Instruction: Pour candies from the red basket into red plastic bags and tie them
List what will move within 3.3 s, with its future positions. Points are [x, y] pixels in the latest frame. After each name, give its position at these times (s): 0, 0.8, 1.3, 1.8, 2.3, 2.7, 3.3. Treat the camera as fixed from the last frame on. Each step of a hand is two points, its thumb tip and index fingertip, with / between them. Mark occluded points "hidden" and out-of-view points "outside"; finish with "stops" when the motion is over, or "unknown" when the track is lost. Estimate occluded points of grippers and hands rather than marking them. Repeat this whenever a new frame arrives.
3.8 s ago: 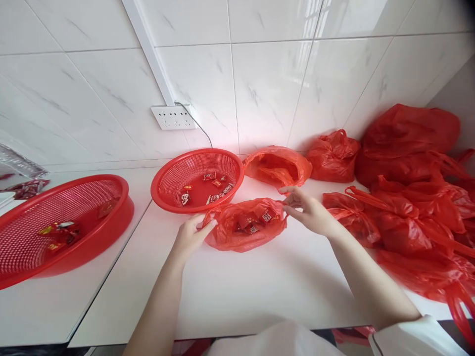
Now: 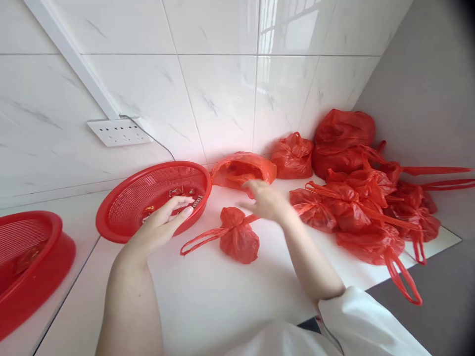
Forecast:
red plastic bag of candies: [239, 237] [391, 156] hidden hidden hidden hidden hidden
thin red plastic bag: hidden hidden hidden [240, 155] [208, 209] [201, 241] [203, 264]
right hand: [239, 205]/[244, 189] [395, 152]/[401, 145] [267, 179]/[266, 173] [266, 160]/[266, 165] [247, 194]/[249, 199] [221, 219]/[220, 215] [240, 211]/[239, 220]

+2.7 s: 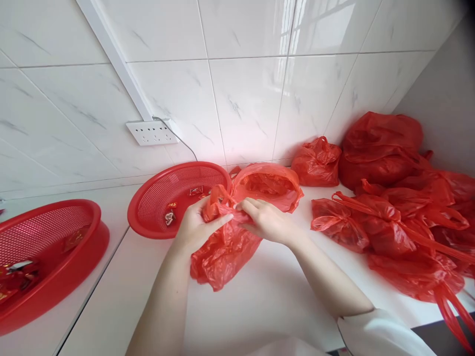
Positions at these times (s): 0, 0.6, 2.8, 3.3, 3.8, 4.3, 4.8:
red perforated plastic basket: [177, 199] [177, 199] [177, 199] [177, 199] [177, 199] [177, 199] [175, 178]
thin red plastic bag: [223, 245] [226, 271] [245, 281] [240, 274] [238, 261] [225, 256] [234, 260]
left hand: [236, 213]/[229, 206] [212, 225]/[221, 222] [239, 274]/[242, 261] [220, 297]/[239, 258] [225, 264]/[235, 241] [175, 223]/[189, 232] [182, 231]/[185, 223]
right hand: [242, 224]/[242, 220] [262, 218]/[261, 227] [265, 253]/[269, 259] [259, 272]/[238, 267] unknown

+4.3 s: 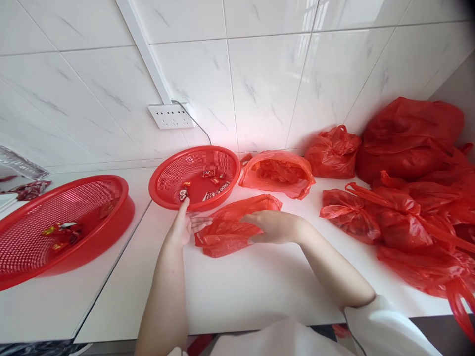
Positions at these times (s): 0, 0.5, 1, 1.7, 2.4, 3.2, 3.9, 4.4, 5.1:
red perforated plastic basket: [195, 178] [192, 155] [217, 158] [213, 160] [199, 157] [210, 159] [217, 163] [212, 159] [221, 160]
brown and white wrapped candy: [212, 195] [212, 195] [212, 195] [236, 206] [234, 222] [234, 222] [234, 222] hidden hidden
small white patterned candy: [183, 194] [183, 194] [183, 194] [183, 194] [183, 194] [183, 194] [228, 210] [224, 231] hidden
left hand: [189, 199]/[201, 209] [196, 206]/[198, 200] [213, 211]/[210, 200] [215, 210]/[213, 198] [208, 208]/[205, 197] [212, 209]/[208, 198] [215, 210]/[217, 202] [213, 210]/[211, 199] [216, 210]/[215, 199]
right hand: [252, 239]/[241, 222] [250, 222]/[236, 207] [236, 205]/[233, 189] [236, 214]/[232, 205] [246, 209]/[246, 214] [243, 216]/[245, 219] [232, 220]/[223, 214] [242, 214]/[239, 219] [231, 214]/[232, 202]

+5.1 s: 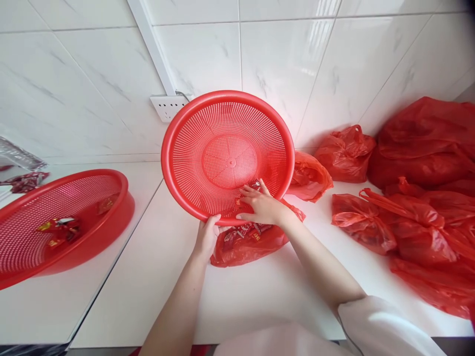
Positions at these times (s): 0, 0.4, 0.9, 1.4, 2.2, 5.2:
red perforated plastic basket: [228, 158] [215, 159] [230, 157] [216, 159] [218, 165] [33, 258]
left hand: [221, 213]/[221, 200] [215, 212]/[213, 200] [222, 213]/[223, 202] [215, 212]/[213, 201] [208, 212]/[211, 206] unknown
right hand: [237, 217]/[238, 203] [248, 212]/[240, 217] [235, 219]/[232, 203] [242, 215]/[237, 220] [247, 219]/[232, 219] [102, 269]/[100, 240]

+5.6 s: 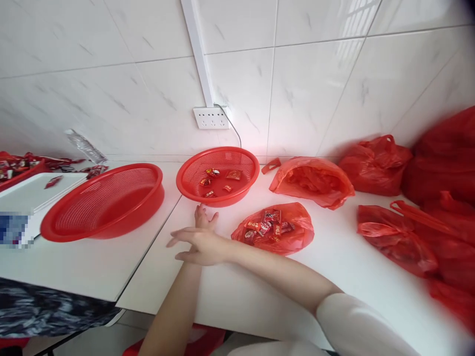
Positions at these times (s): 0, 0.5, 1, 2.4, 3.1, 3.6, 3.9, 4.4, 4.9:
thin red plastic bag: [275, 229] [276, 234] [282, 230] [319, 206] [321, 210] [303, 197] [310, 190] [315, 184] [308, 208]
left hand: [217, 213]/[207, 204] [242, 228]/[235, 237] [245, 217]/[243, 221] [226, 180]/[229, 167] [290, 182]/[290, 198] [274, 176]/[286, 174] [283, 182]/[290, 188] [283, 181]/[299, 171] [274, 177]/[282, 165]
right hand: [178, 259]/[166, 250] [279, 214]/[276, 211] [277, 211]/[273, 212] [370, 156]/[372, 152] [297, 184]/[283, 177] [325, 191]/[329, 189] [306, 215]/[300, 204] [290, 180]/[276, 177] [296, 180]/[294, 182]

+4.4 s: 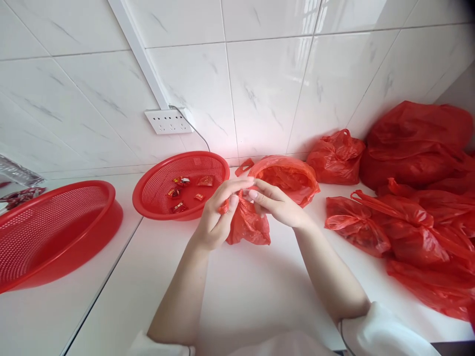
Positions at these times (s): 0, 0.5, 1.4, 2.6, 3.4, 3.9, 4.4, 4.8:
thin red plastic bag: [247, 220] [251, 240] [259, 231] [433, 194] hidden hidden hidden hidden
open red bag holding spare bags: [284, 178] [284, 178] [284, 178] [284, 178] [283, 175] [273, 172] [272, 175] [255, 175]
left hand: [239, 198]/[256, 184] [232, 192]/[243, 175] [218, 201]/[213, 218] [214, 199]/[213, 191] [245, 215]/[250, 206] [256, 214]/[260, 199] [261, 221]/[267, 209] [260, 220]/[264, 208]
right hand: [250, 193]/[238, 189] [258, 190]/[258, 192] [302, 172]/[319, 189] [417, 178]/[419, 171] [276, 180]/[278, 178] [279, 189]/[275, 183] [283, 179]/[288, 181] [267, 184]/[266, 186]

